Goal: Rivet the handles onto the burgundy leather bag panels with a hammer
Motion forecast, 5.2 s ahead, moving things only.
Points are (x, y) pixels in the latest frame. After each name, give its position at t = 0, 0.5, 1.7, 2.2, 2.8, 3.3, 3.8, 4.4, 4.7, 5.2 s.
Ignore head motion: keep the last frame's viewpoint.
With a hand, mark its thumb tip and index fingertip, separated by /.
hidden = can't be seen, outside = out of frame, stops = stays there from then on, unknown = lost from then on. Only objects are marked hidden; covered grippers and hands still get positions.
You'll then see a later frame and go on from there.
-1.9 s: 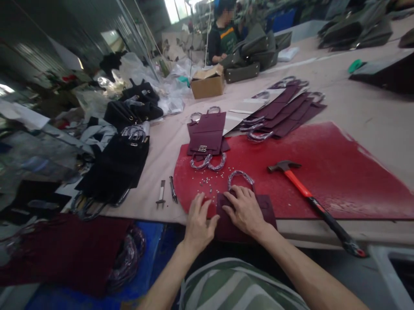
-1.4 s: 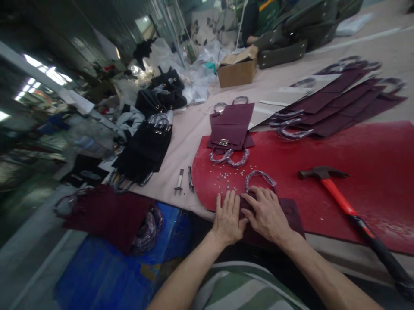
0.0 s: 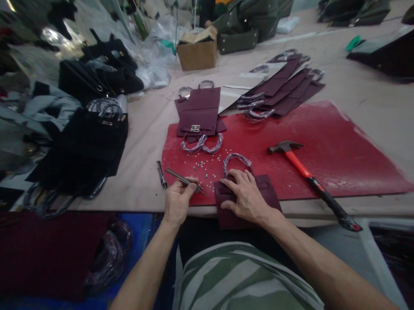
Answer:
wide two-pronged metal punch: (185, 181) (198, 189) (202, 194) (200, 198) (201, 200) (202, 197) (199, 205) (207, 205) (207, 203) (208, 200)
left hand: (195, 183)/(193, 179) (211, 191)/(210, 189) (213, 195)/(213, 192) (213, 197)/(213, 194) (216, 198)/(216, 194) (216, 198)/(216, 195) (215, 203)/(214, 199) (222, 203)/(223, 199) (222, 201)/(224, 198) (222, 199)/(224, 196)
right hand: (223, 203)/(221, 181) (223, 203)/(221, 184) (233, 204)/(225, 186) (231, 201)/(225, 185) (233, 200)/(228, 182) (229, 205)/(233, 184) stops

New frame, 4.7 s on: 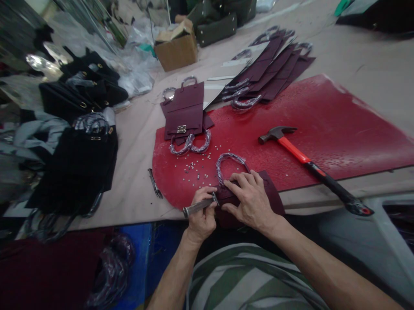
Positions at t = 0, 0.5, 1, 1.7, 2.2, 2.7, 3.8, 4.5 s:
claw hammer with red and black handle: (307, 162) (307, 162) (307, 162) (307, 162) (307, 162) (309, 174) (317, 166) (312, 167)
wide two-pronged metal punch: (201, 206) (201, 202) (207, 194) (205, 190) (211, 181) (215, 177) (214, 180) (206, 183)
left hand: (214, 202)/(215, 199) (213, 200)/(215, 196) (216, 196)/(219, 192) (215, 191)/(217, 188) (218, 186)/(220, 182) (219, 186)/(222, 182) (218, 186)/(221, 181) (215, 187)/(217, 183)
right hand: (224, 204)/(224, 183) (224, 204)/(224, 183) (221, 201)/(222, 182) (217, 166)/(220, 168) (252, 151)/(255, 144) (291, 161)/(294, 164) (302, 155)/(300, 164) (259, 197)/(259, 172)

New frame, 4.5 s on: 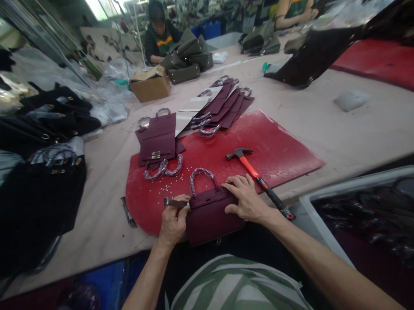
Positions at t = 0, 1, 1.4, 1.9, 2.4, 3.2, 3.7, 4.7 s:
claw hammer with red and black handle: (257, 177) (257, 177) (257, 177) (257, 177) (257, 177) (261, 184) (315, 188) (256, 173)
wide two-pronged metal punch: (177, 203) (208, 199) (211, 199) (214, 198) (213, 198) (224, 189) (227, 186) (222, 189)
left hand: (186, 205)/(188, 201) (219, 197)/(219, 193) (221, 197)/(222, 193) (222, 197)/(223, 192) (222, 197)/(224, 193) (225, 195)/(229, 190) stops
right hand: (224, 208)/(221, 186) (223, 207)/(222, 186) (224, 208)/(223, 186) (224, 207)/(223, 185) (226, 204)/(225, 185) (259, 186)/(260, 183) (292, 183)/(297, 193) (232, 196)/(224, 182)

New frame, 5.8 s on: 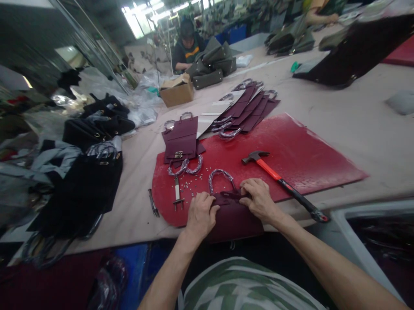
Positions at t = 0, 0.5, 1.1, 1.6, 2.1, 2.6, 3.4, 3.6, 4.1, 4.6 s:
burgundy leather bag panel with handle: (234, 217) (231, 216) (230, 219) (227, 218) stops
left hand: (215, 204)/(215, 202) (206, 196)/(206, 201) (209, 195)/(212, 194) (214, 197)/(214, 192) (221, 218)/(218, 199) (213, 211)/(214, 198) (153, 200)/(152, 204) (152, 204)/(149, 203) (154, 204)/(148, 211) (151, 206)/(147, 209)
right hand: (244, 197)/(244, 196) (244, 191)/(241, 193) (238, 194)/(231, 188) (228, 218)/(226, 194) (229, 213)/(222, 197) (228, 208)/(224, 194) (226, 207)/(225, 193) (226, 206)/(224, 193) (227, 211)/(224, 195) (228, 213)/(224, 195)

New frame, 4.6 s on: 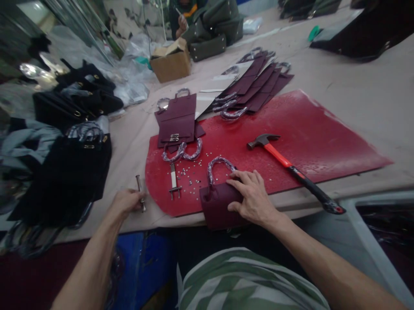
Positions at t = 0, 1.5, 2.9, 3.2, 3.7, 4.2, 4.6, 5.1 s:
claw hammer with red and black handle: (289, 165) (289, 165) (330, 168) (401, 218) (298, 179) (291, 172) stops
narrow flat steel punch: hidden (213, 192) (224, 187) (225, 186) (221, 193) (218, 193) stops
left hand: (145, 194)/(141, 197) (220, 194)/(224, 188) (226, 195)/(231, 190) (226, 195)/(230, 190) (225, 196)/(229, 190) (225, 196)/(227, 190) stops
right hand: (230, 202)/(226, 183) (231, 202)/(227, 182) (313, 175)/(313, 188) (348, 218)/(344, 227) (290, 176)/(291, 183) (234, 202)/(229, 180) stops

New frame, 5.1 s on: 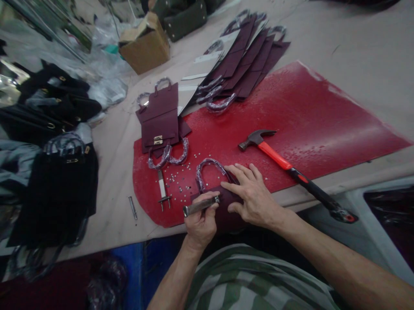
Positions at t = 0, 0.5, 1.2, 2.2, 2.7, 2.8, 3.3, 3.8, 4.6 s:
claw hammer with red and black handle: (289, 168) (289, 168) (289, 168) (335, 185) (324, 218) (307, 170) (287, 166) stops
narrow flat steel punch: (201, 206) (203, 201) (210, 199) (220, 187) (219, 194) (220, 190) (219, 192) (166, 199) (108, 207)
left hand: (213, 203)/(214, 197) (214, 201)/(217, 195) (218, 200)/(223, 195) stops
right hand: (229, 204)/(220, 185) (230, 204)/(221, 185) (230, 204)/(221, 185) (301, 198)/(312, 206) (295, 231)/(316, 234) (294, 179)/(307, 191) (229, 201)/(220, 187) (226, 198)/(220, 182) (226, 205)/(219, 186)

